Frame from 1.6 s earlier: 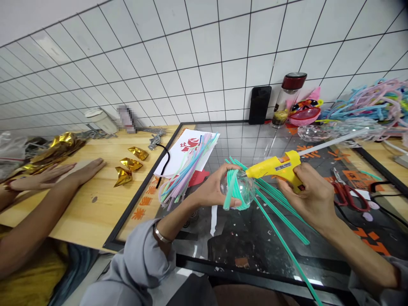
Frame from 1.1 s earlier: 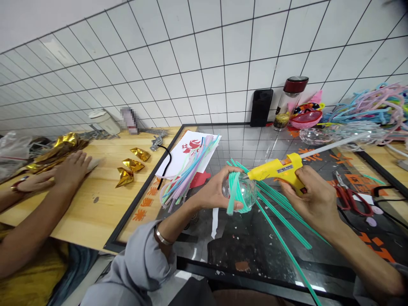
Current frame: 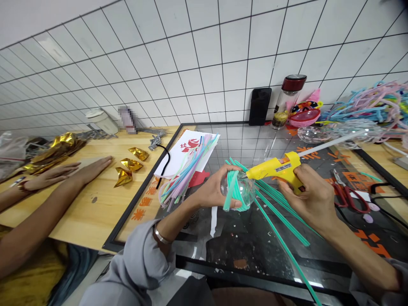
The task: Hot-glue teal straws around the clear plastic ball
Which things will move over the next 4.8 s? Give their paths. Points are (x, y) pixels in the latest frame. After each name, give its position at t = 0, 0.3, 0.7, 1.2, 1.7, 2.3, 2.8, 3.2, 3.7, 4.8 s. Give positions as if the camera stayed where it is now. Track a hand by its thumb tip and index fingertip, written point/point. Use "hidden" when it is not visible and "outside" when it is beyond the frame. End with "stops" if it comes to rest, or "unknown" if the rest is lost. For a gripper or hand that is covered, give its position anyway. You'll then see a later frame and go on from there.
right hand: (280, 178)/(294, 190) (282, 178)/(293, 190) (287, 179)/(295, 191) (288, 178)/(293, 183) (279, 178)/(289, 183) (283, 172)/(290, 174) (278, 170)/(291, 166) (240, 206)/(225, 197) (262, 206)/(245, 199) (259, 209)/(244, 204)

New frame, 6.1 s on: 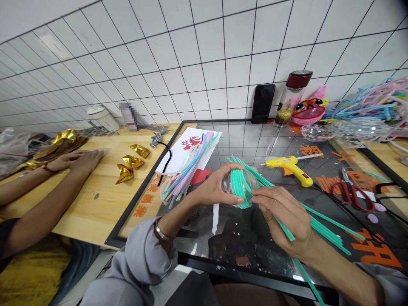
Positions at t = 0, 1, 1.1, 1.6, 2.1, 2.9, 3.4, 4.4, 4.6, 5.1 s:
left hand: (243, 204)/(244, 171) (245, 205)/(245, 172) (245, 205)/(245, 172) (245, 203)/(244, 171) (243, 203)/(246, 175) (244, 217)/(247, 175) (243, 208)/(243, 172) (238, 193)/(238, 169) (237, 190)/(237, 169) (238, 188)/(235, 170)
right hand: (265, 206)/(252, 204) (262, 207)/(247, 204) (261, 207)/(248, 203) (261, 206)/(246, 203) (261, 207)/(247, 203) (261, 207)/(248, 205) (258, 209)/(248, 196) (256, 197)/(257, 176) (255, 198)/(255, 177) (252, 197)/(255, 177)

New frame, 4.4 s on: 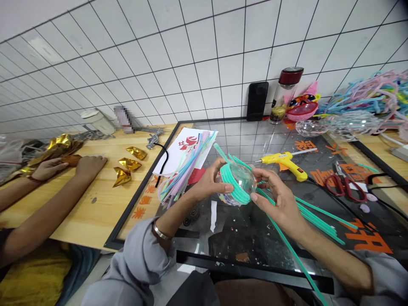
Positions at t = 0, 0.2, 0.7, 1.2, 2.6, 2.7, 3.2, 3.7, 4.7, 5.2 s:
left hand: (233, 189)/(234, 166) (233, 187)/(233, 166) (234, 184)/(231, 168) (235, 182)/(230, 167) (239, 184)/(231, 166) (239, 185)/(231, 167) (240, 186)/(232, 167) (245, 193)/(233, 168) stops
right hand: (252, 192)/(252, 173) (251, 194)/(251, 173) (248, 193)/(250, 173) (251, 192)/(251, 180) (251, 195)/(247, 192) (251, 195)/(247, 193) (250, 196)/(249, 197) (249, 197)/(249, 200) (251, 200)/(243, 196) (250, 200)/(241, 195)

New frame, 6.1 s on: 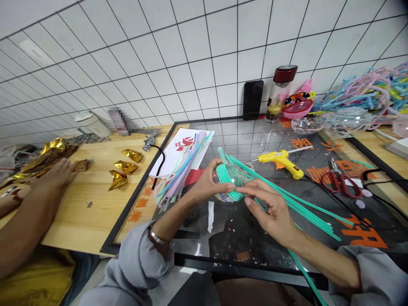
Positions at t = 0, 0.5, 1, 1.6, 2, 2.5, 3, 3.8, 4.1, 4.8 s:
yellow hot glue gun: (280, 159) (280, 159) (280, 159) (280, 159) (280, 159) (280, 159) (280, 159) (280, 159) (280, 159) (283, 150)
left hand: (236, 186)/(228, 165) (230, 179)/(224, 165) (232, 180)/(224, 165) (236, 184)/(228, 165) (236, 185)/(227, 165) (235, 185)/(228, 165) (235, 186)/(229, 165) (237, 188)/(230, 166) stops
right hand: (248, 198)/(236, 191) (250, 191)/(244, 189) (247, 195)/(240, 192) (246, 196)/(240, 192) (246, 198)/(237, 194) (245, 200)/(235, 191) (247, 197)/(238, 190) (246, 199)/(235, 196) (276, 162)/(275, 158) (281, 157)/(288, 156)

